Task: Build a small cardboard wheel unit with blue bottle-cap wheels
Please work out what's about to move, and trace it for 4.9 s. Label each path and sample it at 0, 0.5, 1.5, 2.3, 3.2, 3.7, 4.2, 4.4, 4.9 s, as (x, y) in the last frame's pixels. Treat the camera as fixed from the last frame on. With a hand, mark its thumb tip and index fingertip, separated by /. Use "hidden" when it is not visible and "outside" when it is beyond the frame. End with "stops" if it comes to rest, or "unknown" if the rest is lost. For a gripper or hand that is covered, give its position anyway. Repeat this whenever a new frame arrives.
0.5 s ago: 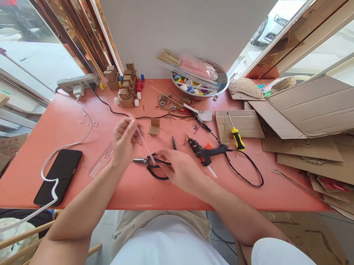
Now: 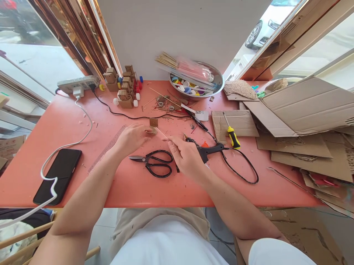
small folded cardboard piece: (153, 125) (153, 127) (153, 125) (155, 135) (159, 140) (157, 142) (158, 145) (156, 143) (165, 140)
pink plastic straw: (163, 134) (163, 136) (164, 139) (158, 137) (160, 140) (159, 142) (160, 143) (158, 142) (164, 139)
left hand: (149, 135)/(150, 132) (153, 131)/(152, 129) (156, 134)/(160, 137) (147, 129)/(160, 121) (157, 144)/(161, 134) (166, 150)/(160, 142) (168, 155)/(166, 142) (167, 152)/(165, 141) (157, 143)/(157, 130)
right hand: (164, 141)/(157, 142) (169, 142)/(163, 140) (162, 141)/(155, 148) (159, 143)/(159, 156) (168, 146)/(162, 150) (164, 146)/(161, 152) (165, 146)/(162, 155) (166, 145)/(164, 153) (171, 140)/(172, 151)

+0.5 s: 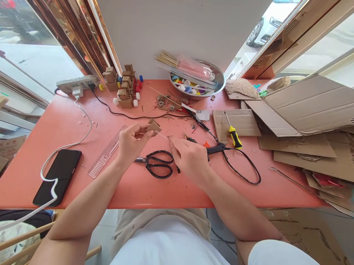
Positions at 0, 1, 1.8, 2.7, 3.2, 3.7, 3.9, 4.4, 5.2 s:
small folded cardboard piece: (153, 127) (153, 126) (155, 135) (159, 141) (157, 143) (158, 145) (157, 143) (165, 141) (158, 143)
pink plastic straw: (164, 136) (164, 139) (158, 137) (160, 140) (159, 143) (160, 144) (158, 143) (165, 139) (158, 144)
left hand: (153, 131)/(152, 129) (156, 135)/(160, 138) (147, 130)/(160, 122) (157, 145)/(161, 135) (166, 151)/(160, 143) (169, 156)/(166, 142) (167, 153)/(165, 141) (157, 144)/(157, 131) (164, 152)/(165, 136)
right hand: (169, 142)/(163, 140) (162, 142)/(155, 148) (160, 144)/(160, 156) (168, 146)/(163, 151) (165, 147)/(161, 152) (165, 146)/(162, 156) (167, 146)/(164, 154) (172, 140)/(172, 152) (169, 144)/(166, 152)

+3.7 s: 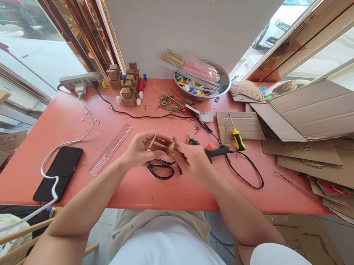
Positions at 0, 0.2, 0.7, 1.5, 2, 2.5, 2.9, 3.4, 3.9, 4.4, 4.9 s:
small folded cardboard piece: (161, 146) (160, 144) (169, 141) (161, 143) (161, 144) (170, 142) (169, 144) (167, 145) (167, 143) stops
left hand: (172, 157)/(169, 143) (171, 154)/(168, 142) (161, 145)/(161, 131) (168, 153)/(169, 137) (172, 156)/(172, 141) (165, 149)/(163, 132) (168, 153)/(166, 135) (165, 152)/(165, 136) (163, 145)/(162, 129) stops
right hand: (168, 147)/(164, 156) (169, 147)/(167, 154) (175, 141)/(175, 153) (172, 144)/(169, 153) (172, 147)/(175, 158) (179, 142)/(181, 155) (175, 143)/(171, 154) (168, 145)/(173, 159) (170, 145)/(168, 154) (175, 145)/(169, 151) (171, 144)/(166, 152)

